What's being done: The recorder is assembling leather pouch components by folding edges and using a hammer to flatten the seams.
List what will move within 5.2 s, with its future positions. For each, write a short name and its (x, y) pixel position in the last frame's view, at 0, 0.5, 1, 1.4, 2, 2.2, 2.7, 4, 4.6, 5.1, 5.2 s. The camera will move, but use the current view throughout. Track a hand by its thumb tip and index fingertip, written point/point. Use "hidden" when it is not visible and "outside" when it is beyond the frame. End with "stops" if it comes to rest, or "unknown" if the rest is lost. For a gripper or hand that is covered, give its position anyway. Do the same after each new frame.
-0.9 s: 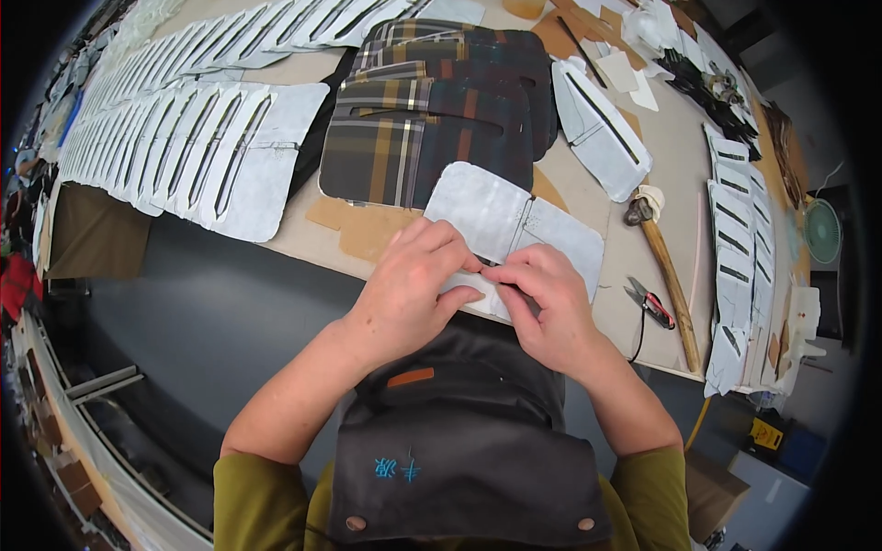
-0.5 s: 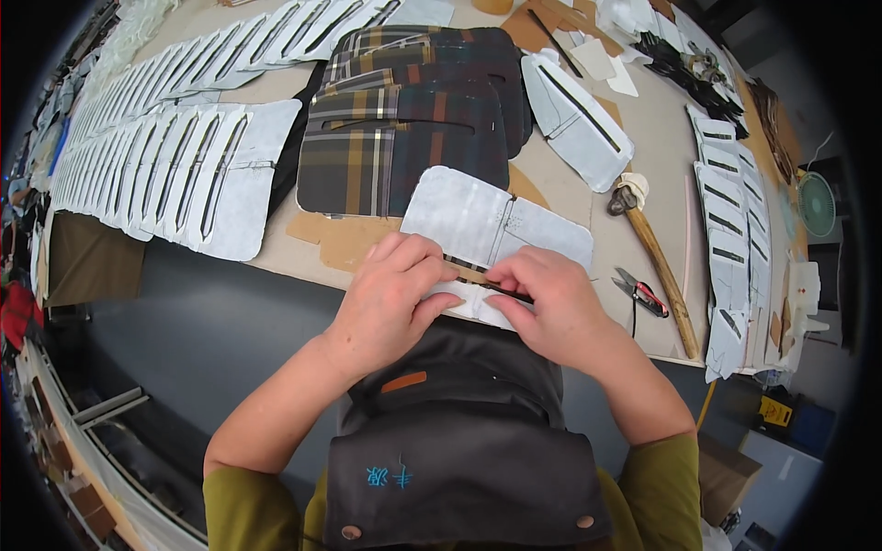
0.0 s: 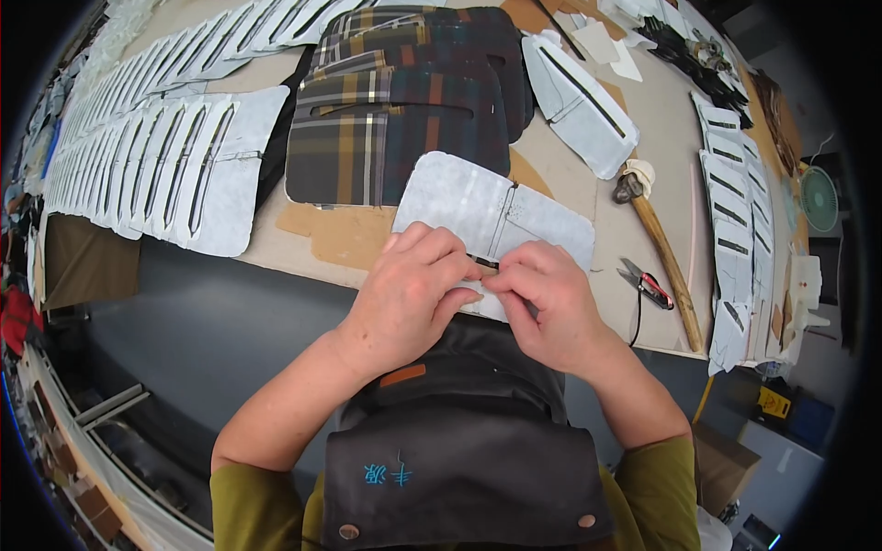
white-backed plaid panel with slot: (491, 240) (491, 241) (489, 242) (487, 245) (454, 215) (457, 220) (456, 222) (462, 216) stops
wooden-handled hammer with wrapped head: (659, 244) (659, 244) (659, 244) (659, 244) (659, 244) (659, 244) (659, 244) (673, 213) (565, 266) (544, 265) (539, 255)
left hand: (466, 296)/(472, 279) (467, 301)/(481, 287) (456, 306)/(488, 286) (444, 305)/(481, 284) (460, 297)/(482, 268) (447, 285)/(460, 263) (428, 250)/(440, 234) (429, 274)/(433, 262) (432, 276)/(427, 269) (429, 230)/(427, 226) (428, 231)/(426, 229)
right hand: (502, 294)/(495, 288) (513, 304)/(499, 289) (531, 311)/(514, 295) (555, 314)/(540, 295) (544, 302)/(531, 280) (538, 282)/(531, 251) (463, 237)/(473, 225) (668, 230)/(666, 230) (540, 291)/(564, 300) (537, 278)/(561, 280) (532, 272)/(558, 274)

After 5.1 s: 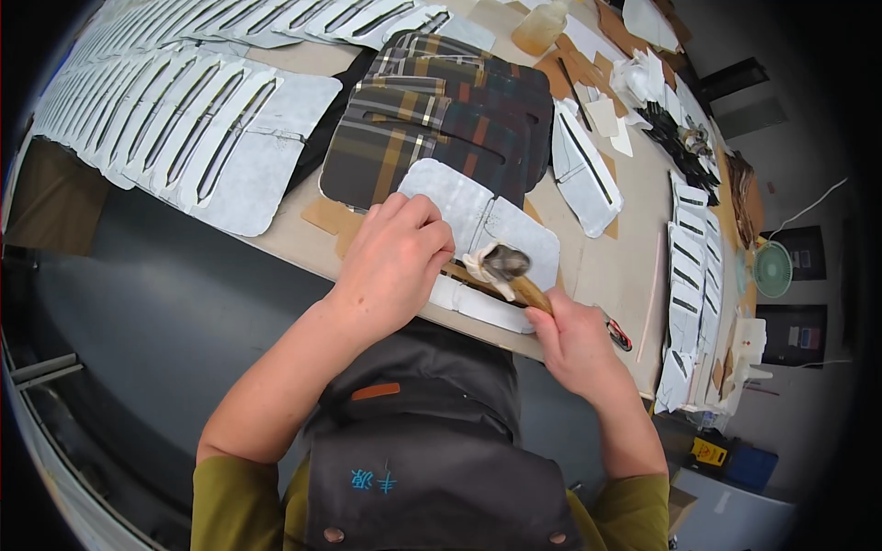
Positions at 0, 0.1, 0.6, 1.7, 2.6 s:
white-backed plaid panel with slot: (474, 244) (474, 243) (462, 244) (464, 242) (470, 271)
wooden-handled hammer with wrapped head: (537, 299) (533, 291) (552, 286) (633, 309) (633, 309)
left hand: (440, 252)/(440, 249) (439, 253)/(439, 251) (431, 254)/(431, 252) (380, 271)/(392, 242) (392, 250)/(401, 244)
right hand: (527, 310)/(545, 315) (523, 305)/(542, 310) (531, 302)/(550, 305) (466, 299)/(463, 271) (529, 302)/(539, 275)

